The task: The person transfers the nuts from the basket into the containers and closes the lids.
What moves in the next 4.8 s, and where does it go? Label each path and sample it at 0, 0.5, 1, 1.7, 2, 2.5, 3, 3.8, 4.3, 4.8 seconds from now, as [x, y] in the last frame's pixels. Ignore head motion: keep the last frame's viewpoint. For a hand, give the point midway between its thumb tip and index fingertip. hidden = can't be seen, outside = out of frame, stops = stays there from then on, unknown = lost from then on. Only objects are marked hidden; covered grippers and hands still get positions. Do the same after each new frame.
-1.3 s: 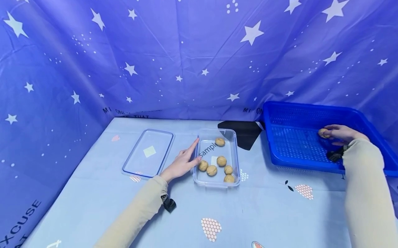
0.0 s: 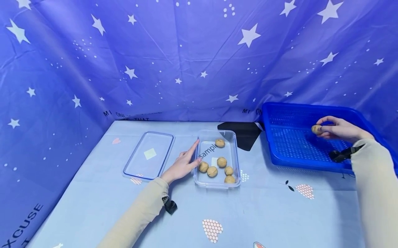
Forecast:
walnut: [317, 130] [309, 125] [305, 124] [291, 128] [284, 129] [267, 136] [246, 146] [228, 163] stops
right hand: [322, 127] [314, 122] [310, 121] [296, 124] [288, 126] [270, 133] [249, 145] [241, 149] [247, 150] [245, 156]

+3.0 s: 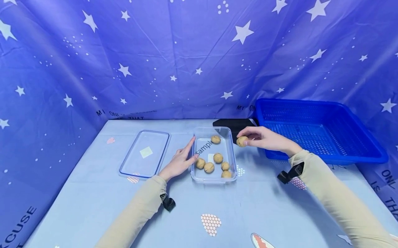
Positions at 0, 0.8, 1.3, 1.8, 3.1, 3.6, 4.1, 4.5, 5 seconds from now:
walnut: [242, 141] [225, 158] stops
right hand: [244, 140] [237, 144] [243, 144] [241, 151] [226, 145] [207, 146] [179, 148] [158, 148] [156, 154]

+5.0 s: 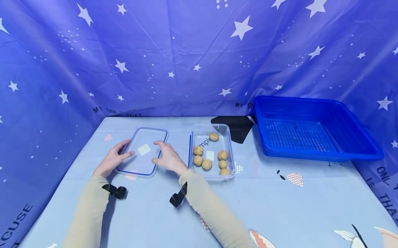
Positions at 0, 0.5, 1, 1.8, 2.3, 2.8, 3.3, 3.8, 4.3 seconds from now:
clear plastic lid with blue rim: [144, 150] [143, 150] [145, 152] [154, 144] [174, 143] [194, 139] [207, 130] [211, 116] [216, 117]
left hand: [133, 146] [132, 146] [126, 148] [135, 141] [154, 139] [173, 136] [186, 128] [188, 120] [187, 122]
right hand: [154, 151] [161, 152] [164, 149] [174, 142] [197, 141] [219, 137] [234, 129] [239, 117] [244, 117]

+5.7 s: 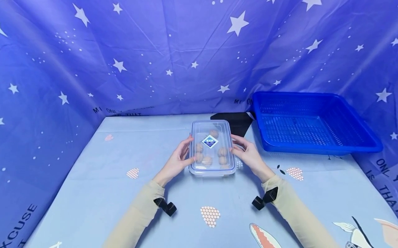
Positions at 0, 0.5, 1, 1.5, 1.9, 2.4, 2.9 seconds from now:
right hand: [233, 143] [233, 143] [234, 142] [236, 140] [230, 134] stops

